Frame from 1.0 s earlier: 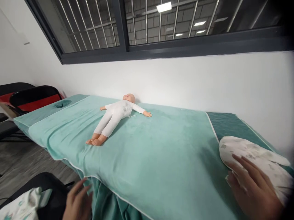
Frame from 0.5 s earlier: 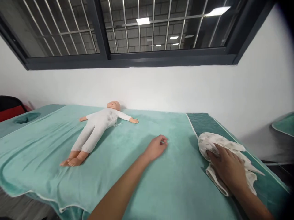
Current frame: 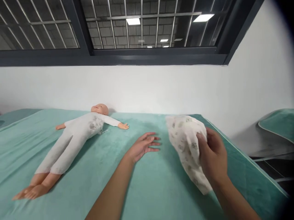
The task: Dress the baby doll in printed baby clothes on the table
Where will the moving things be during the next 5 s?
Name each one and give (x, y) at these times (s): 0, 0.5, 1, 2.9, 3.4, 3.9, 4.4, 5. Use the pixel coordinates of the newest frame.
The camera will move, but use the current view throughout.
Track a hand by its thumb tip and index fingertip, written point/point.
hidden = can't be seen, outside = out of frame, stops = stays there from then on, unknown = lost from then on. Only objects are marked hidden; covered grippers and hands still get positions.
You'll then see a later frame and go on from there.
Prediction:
white printed baby shirt: (182, 171) (152, 153) (151, 156) (147, 149) (152, 147) (156, 147) (154, 152) (156, 146)
white printed baby pants: (188, 147) (163, 145) (167, 148) (179, 137) (215, 143) (232, 175) (258, 186) (265, 188)
left hand: (153, 138)/(156, 134) (146, 131)/(146, 128) (145, 132)/(145, 128) (130, 129)/(134, 129) (130, 130)/(133, 128) (131, 135)/(130, 135) (148, 168)/(146, 163) (155, 148)/(159, 150)
right hand: (199, 134)/(199, 128) (172, 134)/(171, 131) (166, 140)/(163, 137) (176, 141)/(174, 130) (241, 139)/(229, 133) (237, 169)/(237, 161) (195, 166)/(189, 152) (231, 182)/(224, 168)

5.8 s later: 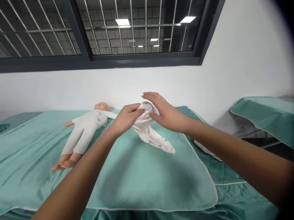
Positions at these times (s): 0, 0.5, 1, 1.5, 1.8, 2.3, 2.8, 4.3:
white printed baby shirt: (147, 127) (151, 127) (141, 141) (154, 139) (157, 146) (151, 147) (151, 148) (148, 134)
left hand: (143, 112)/(140, 115) (127, 124)/(130, 122) (123, 120)/(127, 116) (119, 126)/(122, 124) (124, 123)/(122, 125) (144, 144)/(149, 141) (142, 140)/(141, 133) (143, 123)/(138, 117)
right hand: (151, 114)/(141, 101) (165, 103)/(158, 102) (164, 121)/(164, 120) (193, 121)/(188, 120) (188, 118)/(186, 116) (156, 139)/(153, 138) (156, 133)/(162, 127) (153, 122)/(158, 116)

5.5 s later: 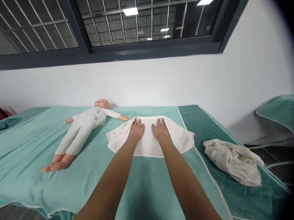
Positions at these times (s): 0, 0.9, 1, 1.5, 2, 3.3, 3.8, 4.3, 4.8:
white printed baby shirt: (148, 136) (148, 129) (149, 130) (148, 128) (149, 131) (150, 128) (146, 125) (149, 131) (148, 133)
right hand: (154, 124)/(160, 119) (155, 119)/(159, 111) (155, 119)/(159, 111) (155, 118)/(159, 111) (156, 119)/(157, 116) (140, 144)/(142, 145) (143, 129)/(139, 131) (135, 121)/(138, 121) (134, 122)/(134, 119)

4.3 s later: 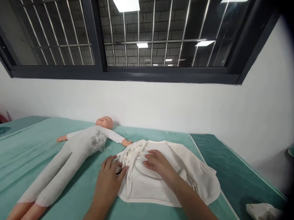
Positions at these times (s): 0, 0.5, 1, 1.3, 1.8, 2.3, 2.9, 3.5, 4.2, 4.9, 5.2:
white printed baby shirt: (163, 171) (161, 174) (160, 175) (160, 175) (164, 174) (162, 174) (158, 168) (159, 167) (160, 164) (161, 166) (158, 173)
left hand: (126, 167)/(122, 168) (113, 164)/(113, 161) (110, 158)/(108, 152) (127, 172)/(124, 172) (139, 188)/(143, 181) (113, 175)/(115, 172) (133, 173)/(133, 164) (134, 171)/(132, 159) (140, 165)/(138, 157) (136, 156)/(137, 155) (145, 197)/(139, 210)
right hand: (146, 153)/(148, 151) (141, 152)/(142, 146) (145, 152)/(143, 146) (146, 151)/(143, 146) (151, 151)/(148, 145) (140, 153)/(137, 144) (171, 149)/(170, 143) (200, 159)/(204, 165) (163, 183)/(169, 190) (157, 180)/(153, 177) (155, 188)/(152, 169)

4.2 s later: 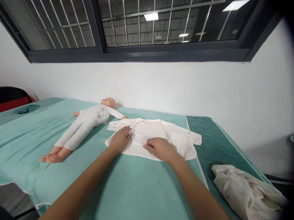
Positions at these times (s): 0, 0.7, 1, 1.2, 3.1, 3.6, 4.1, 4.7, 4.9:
baby doll with white cloth body: (93, 117) (93, 117) (93, 117) (93, 117) (93, 118) (108, 111) (150, 129) (148, 131) (150, 132)
white printed baby shirt: (152, 137) (152, 138) (149, 143) (149, 143) (149, 143) (149, 143) (149, 143) (149, 143) (134, 148)
left hand: (132, 134)/(132, 129) (129, 127)/(130, 127) (131, 151)/(127, 158) (130, 151)/(126, 158) (78, 120)/(86, 124) (95, 115)/(103, 114) (139, 132)/(142, 128) (131, 128)/(132, 124) (133, 129)/(132, 127)
right hand: (146, 144)/(151, 149) (141, 142)/(140, 141) (141, 148)/(142, 137) (140, 148)/(142, 138) (103, 105)/(113, 106) (116, 96)/(124, 96) (156, 111)/(162, 110) (135, 111)/(138, 110) (129, 123)/(132, 121)

